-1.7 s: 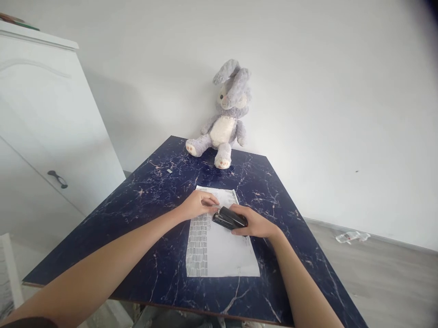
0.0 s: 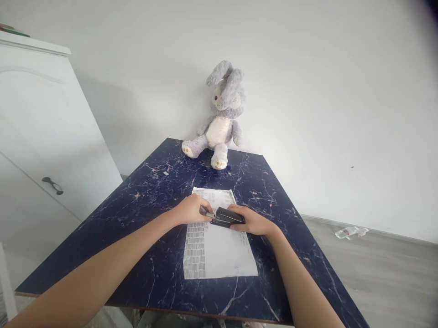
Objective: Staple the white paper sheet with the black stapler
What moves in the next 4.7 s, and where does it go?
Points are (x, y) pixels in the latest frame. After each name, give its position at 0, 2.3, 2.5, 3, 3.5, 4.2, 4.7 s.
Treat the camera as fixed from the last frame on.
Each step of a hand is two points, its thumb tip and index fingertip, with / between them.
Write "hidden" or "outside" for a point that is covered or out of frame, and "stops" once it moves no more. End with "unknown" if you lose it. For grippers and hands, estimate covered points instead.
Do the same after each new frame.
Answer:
small silver strip of staples: (166, 173) hidden (190, 178) (233, 193) (216, 186) (168, 171) (171, 172)
left hand: (210, 220)/(213, 215) (155, 172)/(161, 178) (160, 172)/(161, 181) (190, 179)/(186, 188) (202, 189)/(200, 196) (208, 205)/(194, 207) (207, 200)/(195, 205)
right hand: (232, 228)/(229, 221) (164, 178)/(160, 176) (189, 176)/(189, 174) (239, 192)/(233, 192) (220, 188)/(219, 189) (172, 175)/(173, 175) (214, 181)/(220, 191)

